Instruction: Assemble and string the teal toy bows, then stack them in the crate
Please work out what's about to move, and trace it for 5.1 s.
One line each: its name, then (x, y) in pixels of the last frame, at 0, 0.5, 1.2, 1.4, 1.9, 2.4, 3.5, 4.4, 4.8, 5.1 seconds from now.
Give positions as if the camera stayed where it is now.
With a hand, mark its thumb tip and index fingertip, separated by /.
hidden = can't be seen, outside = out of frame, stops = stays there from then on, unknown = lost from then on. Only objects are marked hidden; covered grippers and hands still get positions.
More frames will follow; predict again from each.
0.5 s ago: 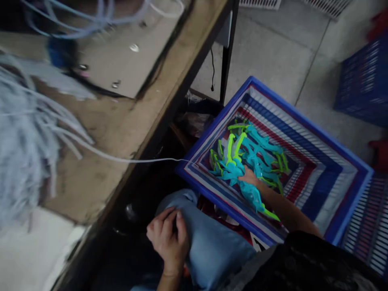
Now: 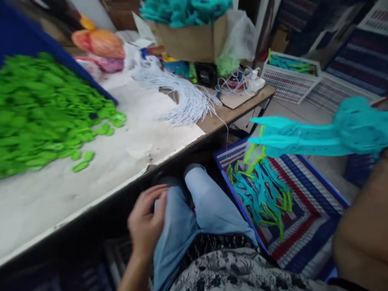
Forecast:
teal toy bow with green tips: hidden (176, 211) (171, 198) (177, 195) (177, 195) (180, 193) stops
teal toy bow with green tips: hidden (185, 212) (200, 223) stops
small green plastic cap: hidden hidden hidden hidden (117, 170) (120, 166) (183, 193) stops
handful of green plastic caps: (88, 154) (88, 154) (88, 154) (88, 154) (97, 155) (109, 149) stops
left hand: (181, 188)/(183, 187) (134, 228)/(140, 215) (174, 189)/(172, 183) (173, 190)/(172, 183) (173, 188)/(172, 181) (177, 189)/(180, 185) (179, 187)/(182, 185) (181, 187)/(182, 182) stops

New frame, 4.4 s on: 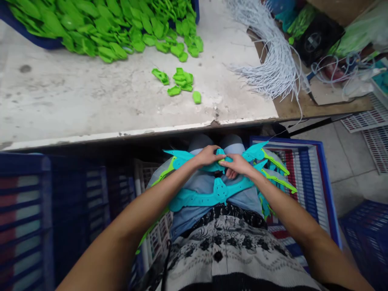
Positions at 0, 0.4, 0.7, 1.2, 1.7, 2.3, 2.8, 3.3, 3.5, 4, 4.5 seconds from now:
teal toy bow with green tips: (221, 160) (223, 160) (222, 159) (222, 160) (221, 161) (220, 159) (220, 161) (224, 150) stops
small green plastic cap: (196, 97) (196, 97) (196, 97) (196, 97) (196, 97) (196, 97) (197, 95) (235, 154) (227, 156) (225, 156) hidden
left hand: (225, 155)/(222, 150) (227, 157)/(224, 152) (227, 156)/(225, 150) (226, 147)/(224, 155) (226, 155)/(225, 151) (223, 155)/(223, 151) (225, 171)/(227, 153) (227, 152)/(220, 150) (230, 148)/(219, 150) (228, 154)/(219, 150) (227, 154)/(219, 150)
right hand: (216, 162)/(219, 159) (222, 163)/(223, 159) (222, 164)/(225, 156) (224, 162)/(226, 160) (221, 163)/(225, 162) (220, 162)/(224, 158) (194, 95)/(200, 94) (230, 156)/(236, 156) (225, 159)/(229, 160) (221, 158)/(227, 159) (222, 155)/(224, 159)

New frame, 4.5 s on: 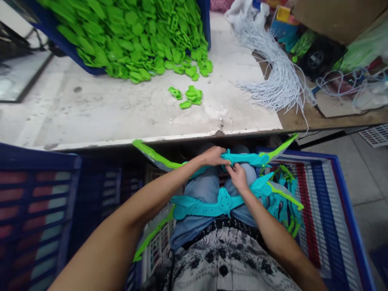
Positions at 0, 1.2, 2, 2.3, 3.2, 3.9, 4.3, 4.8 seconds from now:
small green plastic cap: (186, 105) (234, 200) (232, 204) (231, 204) (232, 202) stops
left hand: (231, 164)/(223, 160) (232, 193)/(228, 196) (233, 198)/(227, 198) (234, 197)/(229, 197) (234, 198)/(229, 195) (235, 205)/(230, 195) (233, 204)/(230, 196) (233, 201)/(230, 195)
right hand: (225, 165)/(228, 169) (234, 197)/(235, 201) (231, 203)/(234, 196) (230, 202)/(231, 192) (230, 206)/(234, 193) (230, 209)/(232, 195) (230, 207)/(231, 195) (229, 205)/(233, 195)

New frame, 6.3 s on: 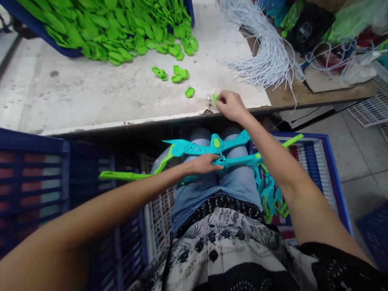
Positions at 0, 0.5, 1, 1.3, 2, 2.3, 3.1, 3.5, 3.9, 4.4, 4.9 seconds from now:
teal toy bow with green tips: (221, 163) (224, 164) (226, 165) (225, 166) (224, 166) (224, 166) (225, 165) (224, 167) (217, 177) stops
small green plastic cap: (215, 99) (225, 176) (220, 181) (218, 181) (229, 175) (230, 169) (225, 171) hidden hidden hidden hidden
white bowstring: (295, 101) (295, 101) (295, 101) (295, 101) (295, 101) (295, 101) (295, 101) (295, 101) (295, 101) (291, 110) (337, 109)
left hand: (224, 169)/(222, 165) (226, 163)/(219, 166) (227, 163)/(221, 167) (226, 164)/(221, 165) (234, 181)/(228, 183) (217, 163)/(218, 160) (227, 166)/(221, 166) (226, 169)/(221, 166) (210, 186)/(221, 180) (216, 152)/(220, 138) (282, 146)/(284, 135)
right hand: (220, 103)/(219, 105) (231, 175)/(228, 174) (224, 185)/(221, 180) (221, 185)/(219, 186) (232, 177)/(231, 175) (229, 169)/(229, 171) (223, 173)/(230, 159) (224, 174)/(226, 159) (278, 136)/(275, 133) (272, 128)/(273, 128) (317, 127)/(314, 131)

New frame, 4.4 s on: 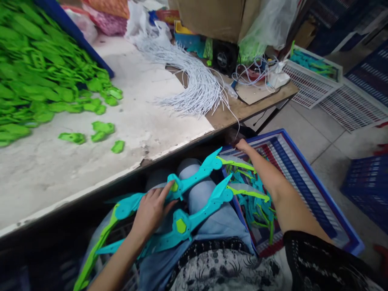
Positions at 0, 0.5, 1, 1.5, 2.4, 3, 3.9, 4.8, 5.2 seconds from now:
white bowstring: (238, 124) (264, 122) (267, 139) (269, 151) (256, 152) (247, 144) (172, 276) outside outside
left hand: (175, 197)/(176, 179) (238, 166)/(237, 153) (255, 180)/(250, 185) (259, 201)/(257, 207) (259, 207)/(257, 208) (268, 207)/(267, 208) outside outside outside
right hand: (231, 143)/(232, 143) (258, 140)/(258, 142) (269, 156)/(267, 158) (272, 177)/(268, 179) (277, 204)/(273, 203) (266, 203)/(262, 202) (261, 198)/(258, 189) (178, 241)/(166, 229) (173, 240)/(169, 221)

